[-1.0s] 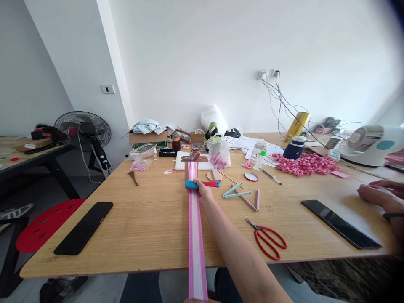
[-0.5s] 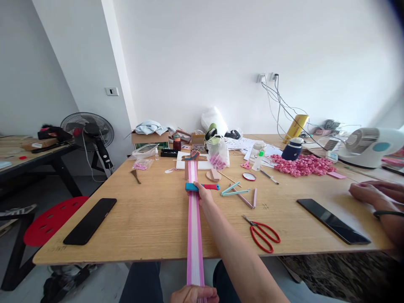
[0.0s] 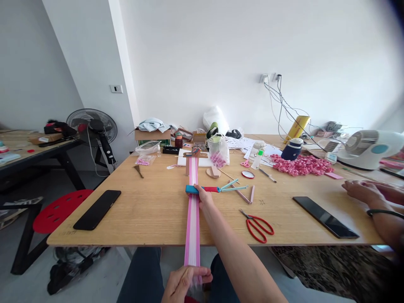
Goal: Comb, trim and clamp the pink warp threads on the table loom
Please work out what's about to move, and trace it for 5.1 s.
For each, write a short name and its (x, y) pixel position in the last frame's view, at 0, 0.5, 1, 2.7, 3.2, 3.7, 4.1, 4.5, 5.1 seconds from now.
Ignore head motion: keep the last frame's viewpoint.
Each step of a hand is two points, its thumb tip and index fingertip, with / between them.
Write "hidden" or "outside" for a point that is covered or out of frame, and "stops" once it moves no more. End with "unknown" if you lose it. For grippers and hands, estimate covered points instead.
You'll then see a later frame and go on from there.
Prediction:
blue and red comb: (203, 189) (204, 198) (206, 209) hidden (215, 267) (216, 275) (219, 284) (221, 288) (221, 293)
left hand: (192, 265)/(208, 273) (192, 268)/(211, 276) (190, 271)/(207, 277) (200, 284)/outside (202, 284)/outside (203, 289)/outside outside (165, 272)/(162, 287) (188, 268)/(208, 267)
right hand: (193, 184)/(196, 187) (194, 191)/(197, 195) (195, 201)/(199, 205) unknown

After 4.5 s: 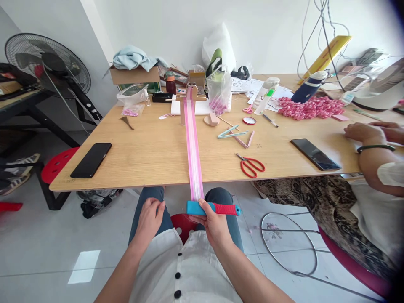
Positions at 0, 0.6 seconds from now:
left hand: (165, 202)/(165, 211) (184, 199)/(202, 197)

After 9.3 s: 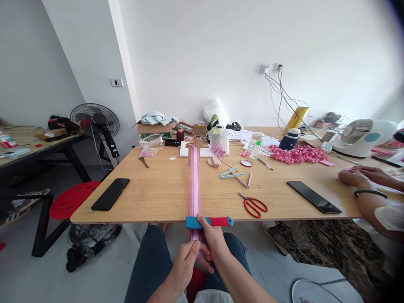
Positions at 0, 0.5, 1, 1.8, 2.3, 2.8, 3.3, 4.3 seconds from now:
blue and red comb: (209, 222) (210, 229) (211, 236) (215, 242) (218, 246) (218, 247) (218, 248) (220, 255)
left hand: (202, 238)/(210, 257) (202, 245)/(209, 265) (204, 248)/(208, 270) (203, 260)/(209, 270) (174, 248)/(180, 268) (175, 232)/(184, 237) (199, 228)/(214, 237) (201, 236)/(213, 234)
right hand: (197, 212)/(200, 217) (198, 218)/(200, 223) (199, 225)/(201, 243) unknown

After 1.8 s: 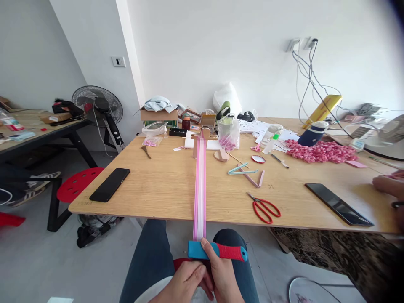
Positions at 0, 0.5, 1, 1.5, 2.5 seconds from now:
blue and red comb: (218, 249) (222, 254) (222, 255) (221, 257) (223, 266)
left hand: (203, 268)/(209, 277) (172, 250)/(178, 271) (174, 234)/(183, 238) (201, 233)/(218, 244) (203, 245)/(217, 242)

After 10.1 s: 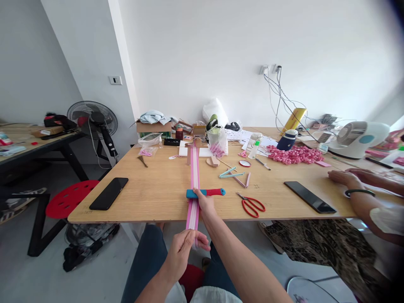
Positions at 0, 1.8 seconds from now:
blue and red comb: (206, 193) (213, 234)
left hand: (196, 229)/(207, 241) (200, 246)/(207, 269)
right hand: (193, 188)/(196, 192) (199, 224)/(198, 233)

